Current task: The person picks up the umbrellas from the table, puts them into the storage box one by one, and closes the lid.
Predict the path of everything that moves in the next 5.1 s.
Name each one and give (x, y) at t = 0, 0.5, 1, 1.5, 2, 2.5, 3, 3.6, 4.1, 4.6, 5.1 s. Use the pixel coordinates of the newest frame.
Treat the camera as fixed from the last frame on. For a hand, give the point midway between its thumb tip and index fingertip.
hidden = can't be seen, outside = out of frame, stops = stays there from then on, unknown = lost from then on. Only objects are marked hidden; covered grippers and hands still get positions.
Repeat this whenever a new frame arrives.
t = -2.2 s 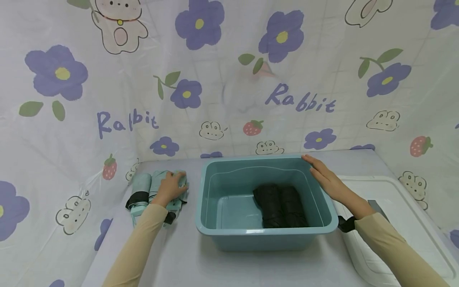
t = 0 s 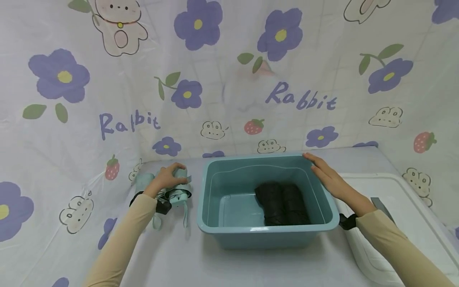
light blue folded umbrella: (180, 187) (183, 183) (183, 181) (185, 177) (190, 175) (199, 174) (210, 176) (224, 183) (234, 187) (244, 192) (250, 200)
left hand: (194, 171) (196, 168) (197, 166) (198, 161) (204, 159) (211, 158) (220, 160) (235, 167) (245, 170) (256, 176) (260, 182)

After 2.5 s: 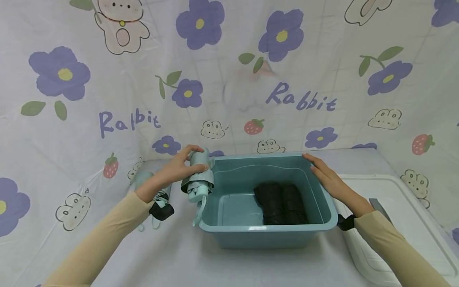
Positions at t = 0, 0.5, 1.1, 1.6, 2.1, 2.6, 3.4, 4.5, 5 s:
light blue folded umbrella: (199, 173) (210, 175) (224, 182) (234, 187) (244, 192) (250, 199) (253, 207) stops
left hand: (211, 157) (221, 159) (235, 166) (245, 170) (255, 176) (260, 182) (263, 194) (264, 193) (264, 187)

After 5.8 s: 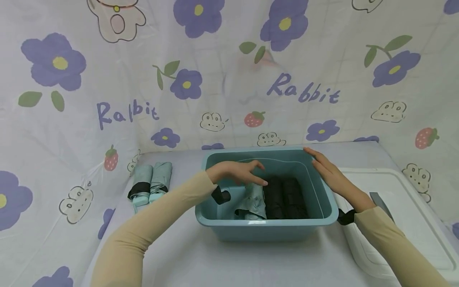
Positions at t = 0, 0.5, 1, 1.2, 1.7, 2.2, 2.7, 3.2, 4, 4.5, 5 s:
left hand: (266, 173) (258, 168) (249, 163) (245, 160) (233, 152) (215, 147) (204, 154) (197, 165) (185, 176) (180, 176) (180, 173)

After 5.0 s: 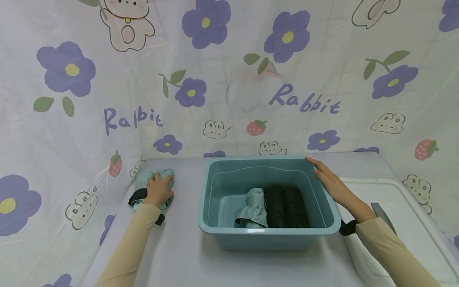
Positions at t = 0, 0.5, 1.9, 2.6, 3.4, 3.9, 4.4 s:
light blue folded umbrella: (164, 188) (165, 188) (170, 185) (178, 180) (183, 180) (185, 178) (189, 174)
left hand: (182, 179) (182, 180) (189, 175) (192, 172) (195, 168) (197, 165) (202, 160)

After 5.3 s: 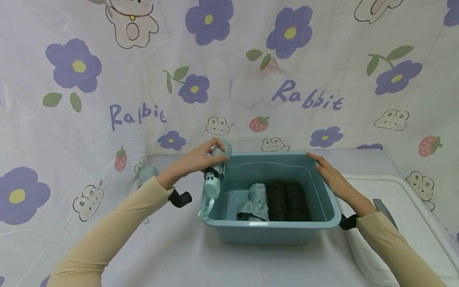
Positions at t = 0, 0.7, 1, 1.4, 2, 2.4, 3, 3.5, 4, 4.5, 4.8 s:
light blue folded umbrella: (217, 170) (228, 177) (232, 185) (234, 191) (235, 197) (239, 199) (244, 202) stops
left hand: (230, 154) (242, 164) (245, 172) (249, 178) (253, 178) (253, 184) (255, 189) (253, 196) (256, 189) (257, 184) (256, 181)

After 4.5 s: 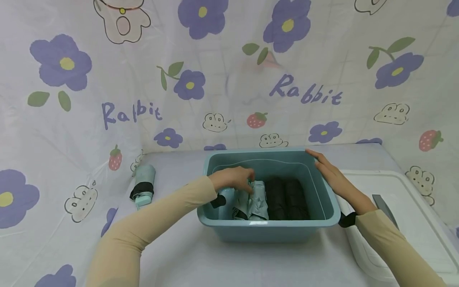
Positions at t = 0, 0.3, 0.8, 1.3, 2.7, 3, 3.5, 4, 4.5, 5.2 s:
left hand: (255, 182) (254, 179) (250, 174) (240, 164) (196, 167) (189, 169) (180, 172) (173, 173) (166, 176) (165, 174)

